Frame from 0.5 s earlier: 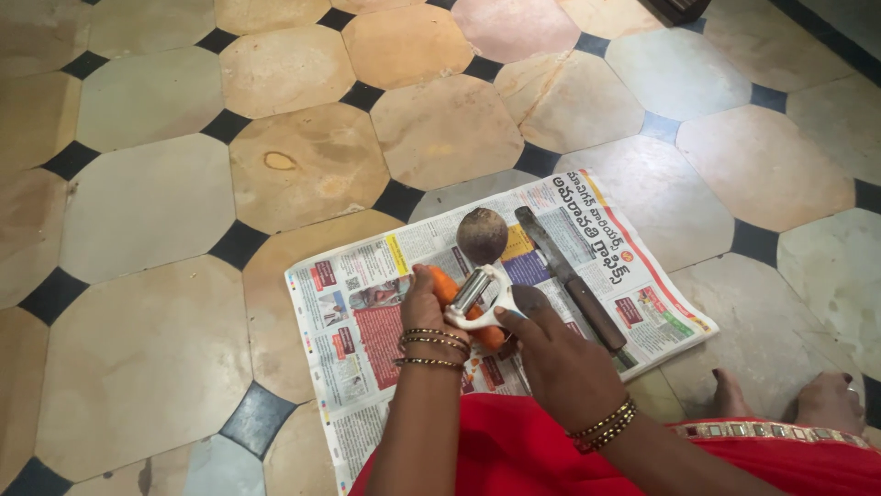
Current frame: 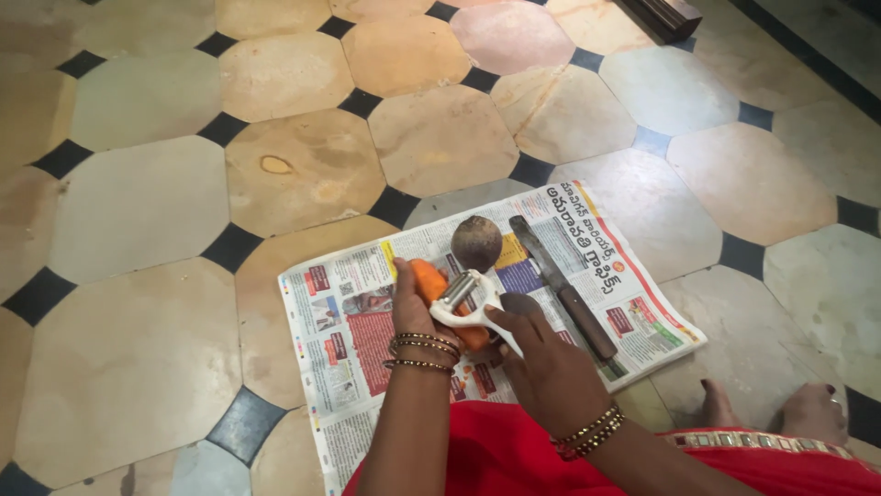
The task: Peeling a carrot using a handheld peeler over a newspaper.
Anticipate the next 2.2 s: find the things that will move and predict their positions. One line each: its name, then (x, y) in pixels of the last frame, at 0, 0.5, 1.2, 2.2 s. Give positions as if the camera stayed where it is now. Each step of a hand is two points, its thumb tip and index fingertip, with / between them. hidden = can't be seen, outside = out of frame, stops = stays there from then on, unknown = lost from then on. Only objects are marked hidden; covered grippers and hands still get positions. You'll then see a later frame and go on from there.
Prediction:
orange carrot: (449, 303) (453, 297) (455, 292) (443, 283)
white handheld peeler: (476, 307) (493, 292) (495, 301) (490, 293)
left hand: (398, 260)/(428, 266) (412, 259)/(435, 257) (413, 256)/(432, 254) (400, 247)/(422, 245)
right hand: (505, 355)/(493, 308) (507, 323)/(505, 283) (516, 351)/(509, 305) (507, 327)/(498, 284)

